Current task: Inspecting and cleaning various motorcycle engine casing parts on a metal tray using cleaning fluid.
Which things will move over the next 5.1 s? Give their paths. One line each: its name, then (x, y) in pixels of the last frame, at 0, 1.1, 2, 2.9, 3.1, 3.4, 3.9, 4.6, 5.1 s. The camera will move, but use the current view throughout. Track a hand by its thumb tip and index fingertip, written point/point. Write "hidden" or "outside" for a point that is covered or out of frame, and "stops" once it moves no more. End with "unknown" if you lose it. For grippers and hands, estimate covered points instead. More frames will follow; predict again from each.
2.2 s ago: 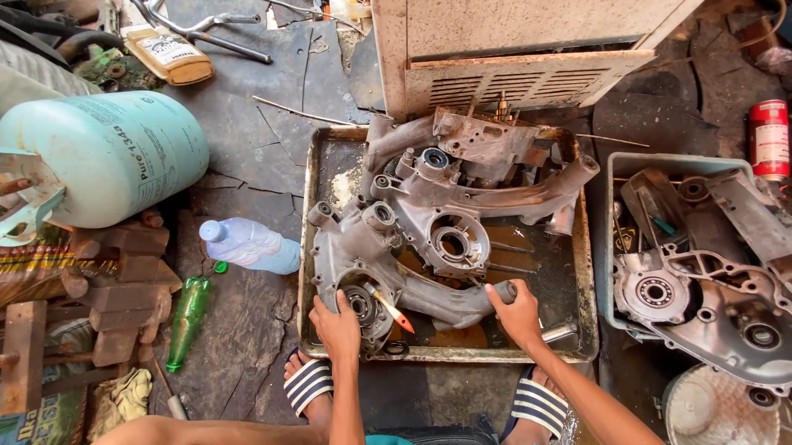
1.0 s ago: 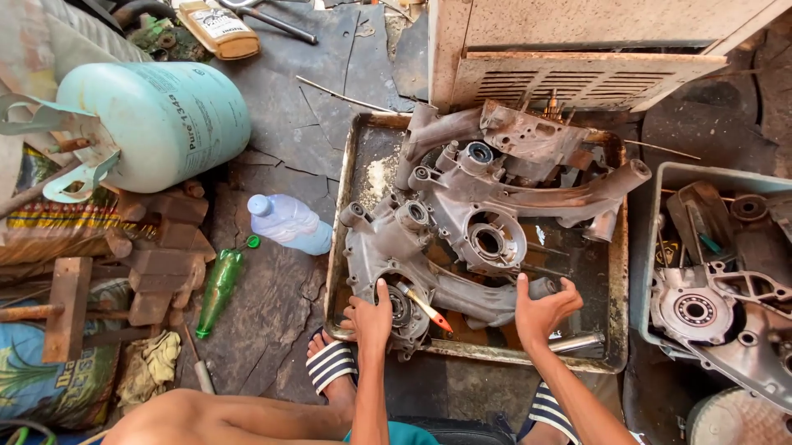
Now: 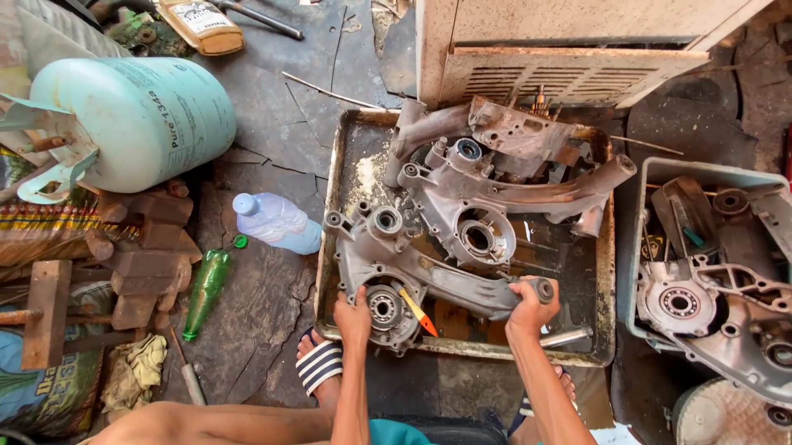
grey engine casing with long arm and bearing: (408, 268) (409, 260) (405, 257) (392, 253) (390, 256) (391, 258) (394, 261) (413, 260) (411, 267)
left hand: (362, 287)/(342, 293) (361, 281)/(353, 282) (360, 282)/(354, 284) (356, 288)/(351, 293) (354, 285)/(349, 291) (349, 291)/(347, 291) (358, 292)/(344, 287) (366, 286)/(360, 280) (371, 297)/(365, 297)
right hand: (512, 286)/(527, 283) (495, 285)/(517, 296) (490, 282)/(506, 287) (476, 253)/(489, 260) (477, 254)/(498, 259) (487, 265)/(502, 273) (482, 273)/(501, 273) (497, 294)/(518, 295) (497, 278)/(530, 279)

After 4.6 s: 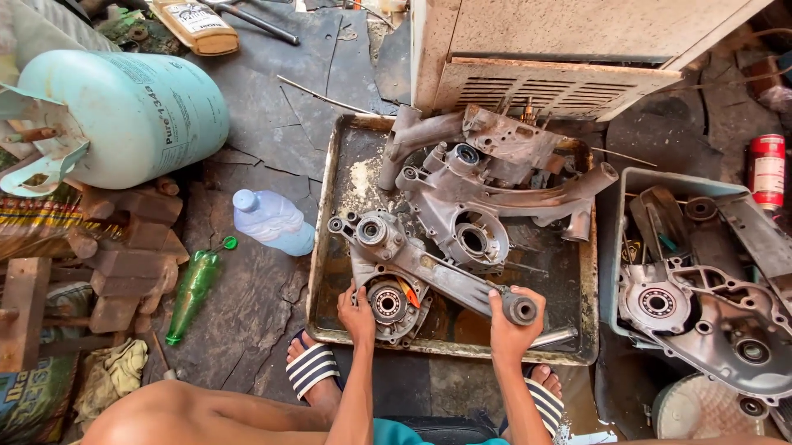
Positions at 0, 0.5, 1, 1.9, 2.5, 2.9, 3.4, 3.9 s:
small paintbrush with orange-tipped handle: (410, 294) (410, 294) (410, 294) (410, 294) (410, 294) (410, 294) (400, 298) (390, 303)
left hand: (361, 287)/(354, 282) (365, 299)/(359, 299) (369, 292)/(355, 287) (361, 268)/(353, 263) (364, 278)/(355, 273) (373, 284)/(371, 279) (392, 290)/(398, 287) (399, 299)/(395, 289)
right hand: (495, 292)/(516, 293) (496, 276)/(527, 277) (500, 282)/(520, 283) (486, 296)/(526, 300) (420, 342)/(433, 326) (411, 315)/(411, 294) (407, 307)/(413, 290) (379, 320)/(384, 312)

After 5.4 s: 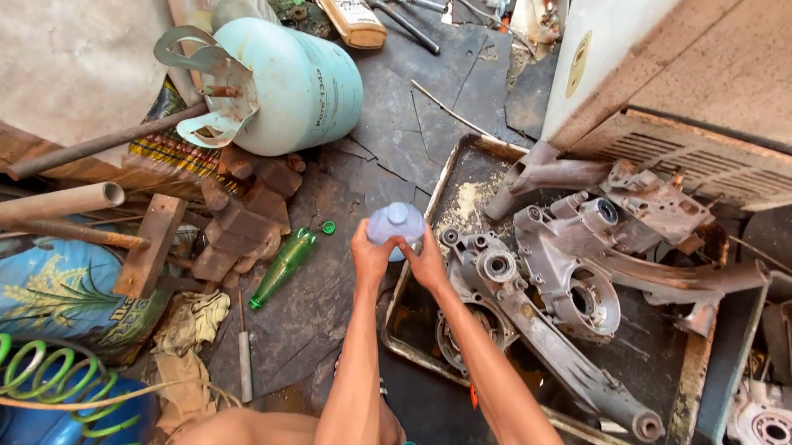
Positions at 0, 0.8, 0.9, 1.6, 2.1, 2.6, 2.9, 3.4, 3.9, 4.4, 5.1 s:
clear bluish plastic bottle: (396, 231) (529, 243) (552, 262) (654, 369) (631, 382) (681, 394) (700, 403) (689, 401) (681, 381) (706, 356) (429, 256)
left hand: (404, 240)/(384, 227) (514, 247)/(496, 233) (535, 258)/(504, 233) (573, 325)/(560, 323) (561, 320)/(556, 321) (589, 364)/(594, 366) (605, 363)/(601, 388) (625, 365)/(605, 380) (668, 385)/(641, 346) (704, 401)/(676, 335) (425, 280)/(406, 239)
right hand: (396, 240)/(411, 215) (541, 253)/(556, 246) (570, 266)/(585, 264) (603, 341)/(623, 341) (588, 338)/(610, 345) (614, 374)/(627, 340) (632, 378)/(653, 347) (660, 390)/(686, 385) (687, 399)/(686, 367) (724, 387)/(745, 366) (494, 335)/(488, 298)

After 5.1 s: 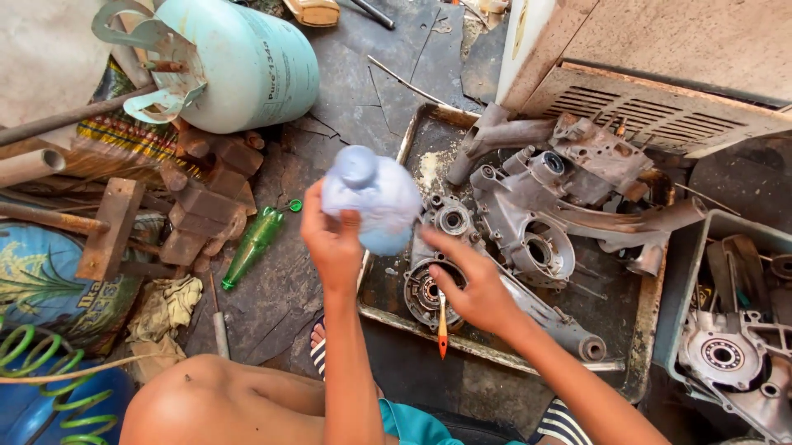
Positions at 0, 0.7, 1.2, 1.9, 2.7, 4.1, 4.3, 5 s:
small paintbrush with orange-tipped handle: (442, 319) (441, 312) (458, 310) (440, 307) (438, 306) (443, 308) (437, 299) (439, 303)
clear bluish plastic bottle: (371, 201) (326, 197) (335, 194) stops
left hand: (354, 210)/(341, 181) (319, 201)/(304, 200) (346, 236)/(324, 236) (403, 267)/(406, 272) (402, 267)/(406, 271) (415, 302)/(414, 296) (415, 302)/(412, 297) (416, 309)/(412, 299)
right hand: (432, 265)/(423, 231) (437, 342)/(433, 329) (446, 308)/(449, 302) (429, 295)/(418, 294) (432, 301)/(421, 306) (433, 306)/(428, 299) (428, 308)/(422, 299) (425, 307)/(423, 299)

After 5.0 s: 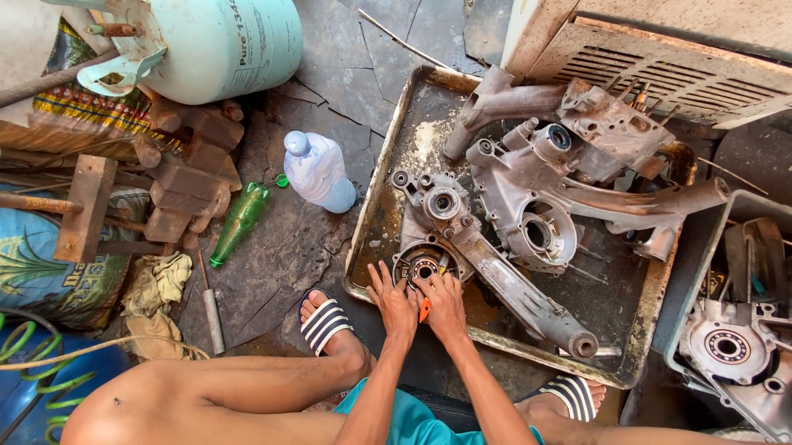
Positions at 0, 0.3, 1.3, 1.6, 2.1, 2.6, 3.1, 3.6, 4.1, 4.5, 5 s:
left hand: (410, 293)/(406, 282) (409, 293)/(406, 283) (396, 280)/(403, 271) (396, 280)/(403, 273) (395, 281)/(405, 274) (385, 281)/(399, 273) stops
right hand: (418, 291)/(416, 283) (419, 291)/(417, 284) (417, 298)/(416, 296) (420, 303)/(415, 299) (418, 301)/(416, 298) (423, 298)/(410, 290) (417, 291)/(413, 287) (412, 288)/(406, 283) (414, 289)/(411, 286) stops

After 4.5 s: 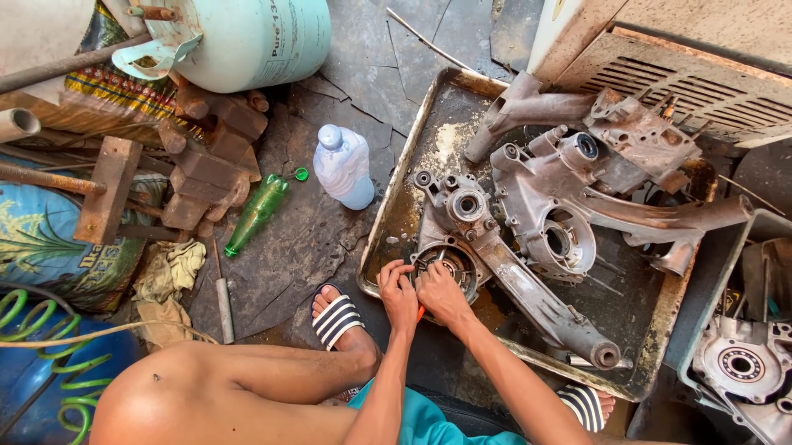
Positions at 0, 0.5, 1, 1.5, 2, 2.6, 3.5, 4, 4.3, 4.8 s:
small paintbrush with orange-tipped handle: (432, 284) (431, 288) (451, 294) (468, 291) (463, 290) (474, 286) (475, 272) (458, 281) (451, 283) (442, 283)
left hand: (399, 275)/(413, 271) (397, 273)/(411, 268) (404, 278)/(411, 277) (421, 290)/(412, 278) (421, 293)/(417, 283) (417, 289)/(415, 288) (370, 251)/(361, 243) (382, 257)/(376, 259) (392, 247)/(402, 244) (389, 238)/(410, 246)
right hand: (424, 284)/(425, 285) (423, 286)/(427, 288) (442, 292)/(438, 286) (457, 277)/(447, 294) (451, 275)/(443, 292) (467, 268)/(455, 280) (466, 260)/(457, 272) (448, 273)/(438, 280) (442, 279)/(431, 278) (432, 278)/(424, 291)

